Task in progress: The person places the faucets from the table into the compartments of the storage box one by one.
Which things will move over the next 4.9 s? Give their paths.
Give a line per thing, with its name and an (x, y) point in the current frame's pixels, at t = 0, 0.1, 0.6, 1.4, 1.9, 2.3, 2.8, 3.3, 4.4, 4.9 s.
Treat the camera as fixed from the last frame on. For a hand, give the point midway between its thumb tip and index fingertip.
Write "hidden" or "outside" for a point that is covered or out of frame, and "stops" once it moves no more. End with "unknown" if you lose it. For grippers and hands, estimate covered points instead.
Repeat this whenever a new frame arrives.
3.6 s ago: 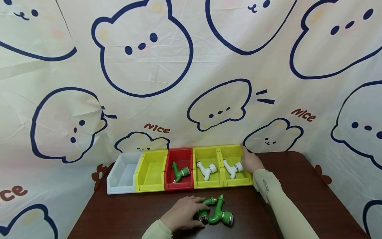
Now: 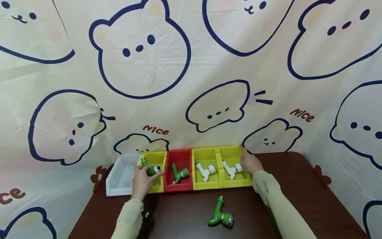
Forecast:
green faucet: (149, 169) (150, 170) (151, 169) (151, 171) (152, 173) (152, 173) (153, 174) (153, 174) stops
left hand: (153, 170) (154, 170) (152, 170) (150, 174) (151, 175) (151, 176) (152, 177) (152, 178) (152, 178) (153, 168)

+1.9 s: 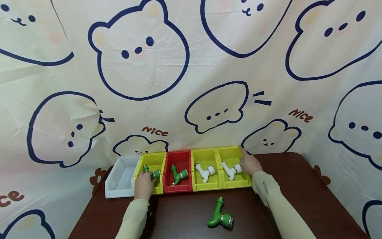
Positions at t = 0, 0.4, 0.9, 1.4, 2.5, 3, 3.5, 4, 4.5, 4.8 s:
green faucet: (219, 216) (219, 216) (219, 216) (219, 216) (219, 216) (219, 216) (219, 216) (222, 215) (222, 216) (222, 207)
left hand: (150, 176) (151, 178) (151, 179) (151, 179) (151, 179) (152, 170) (199, 190) (225, 224) (223, 221) (221, 213)

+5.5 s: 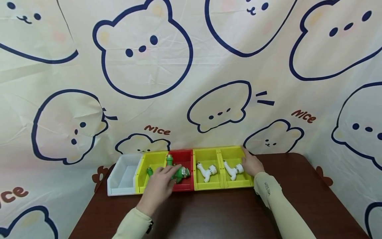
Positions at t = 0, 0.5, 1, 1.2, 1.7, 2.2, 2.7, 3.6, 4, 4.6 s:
green faucet: (174, 171) (142, 161) (124, 166) (124, 169) (124, 172) (125, 173) stops
left hand: (176, 174) (142, 163) (124, 168) (124, 171) (124, 175) (125, 176) (126, 177) stops

